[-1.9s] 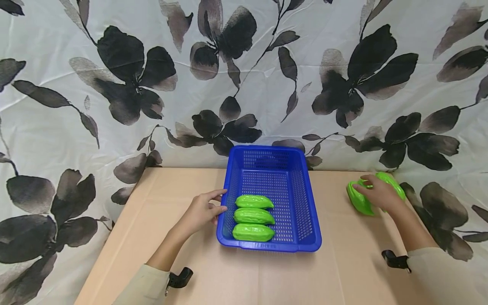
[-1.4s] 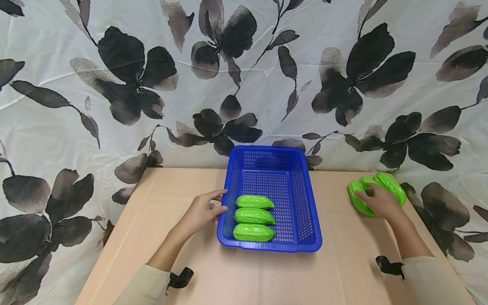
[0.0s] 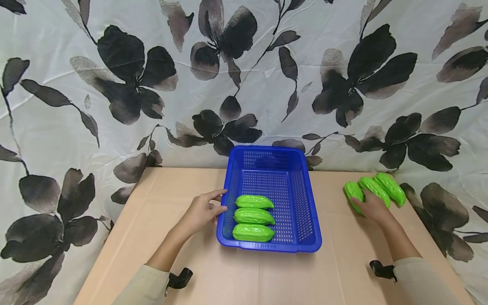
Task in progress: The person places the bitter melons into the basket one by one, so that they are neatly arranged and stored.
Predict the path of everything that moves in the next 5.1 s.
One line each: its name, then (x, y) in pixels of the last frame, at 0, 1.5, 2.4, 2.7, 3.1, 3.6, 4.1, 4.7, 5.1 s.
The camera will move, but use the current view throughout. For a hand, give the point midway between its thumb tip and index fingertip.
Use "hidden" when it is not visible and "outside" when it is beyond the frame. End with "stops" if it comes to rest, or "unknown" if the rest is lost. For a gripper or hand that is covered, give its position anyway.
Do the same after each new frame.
green bitter melon: (355, 197) (353, 190) (327, 164) (308, 158) (287, 158) (267, 165) (256, 172) (253, 184) (254, 186)
right hand: (359, 194) (354, 187) (325, 158) (307, 155) (285, 157) (266, 165) (256, 173) (255, 185) (254, 187)

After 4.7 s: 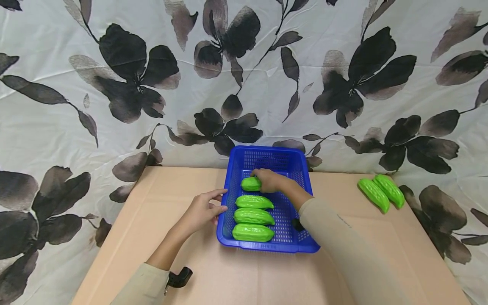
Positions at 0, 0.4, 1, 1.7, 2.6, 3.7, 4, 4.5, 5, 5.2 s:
right hand: (255, 184) (254, 186) (250, 186) (249, 187) (257, 173) (330, 156) (353, 161) (368, 175) (372, 184) (371, 185)

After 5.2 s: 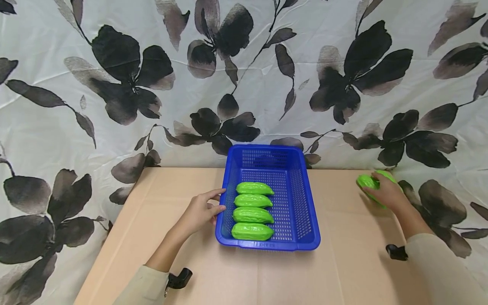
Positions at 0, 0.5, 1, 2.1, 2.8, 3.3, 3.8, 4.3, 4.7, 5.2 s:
green bitter melon: (371, 188) (368, 190) (366, 189) (339, 165) (302, 153) (278, 155) (262, 160) (255, 164) (250, 169) (251, 175)
right hand: (369, 181) (368, 187) (368, 188) (337, 162) (300, 150) (274, 152) (260, 159) (253, 163) (248, 168) (250, 174)

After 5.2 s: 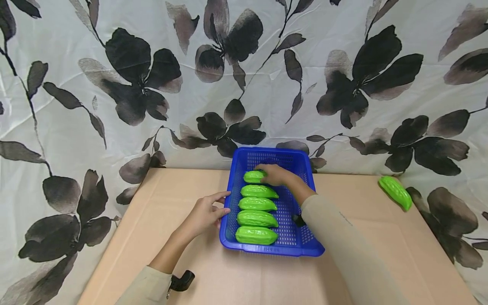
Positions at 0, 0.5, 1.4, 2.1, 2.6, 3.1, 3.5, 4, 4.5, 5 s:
right hand: (256, 176) (256, 177) (255, 177) (261, 166) (276, 154) (311, 154) (346, 162) (387, 168) (400, 182) (400, 187)

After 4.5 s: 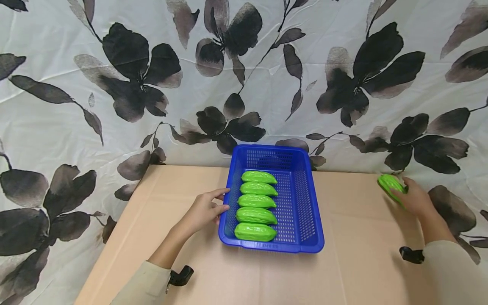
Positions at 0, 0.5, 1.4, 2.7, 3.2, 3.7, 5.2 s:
green bitter melon: (393, 187) (393, 187) (392, 185) (372, 177) (346, 164) (322, 155) (266, 156)
right hand: (400, 182) (400, 187) (398, 186) (374, 176) (349, 163) (324, 155) (269, 154)

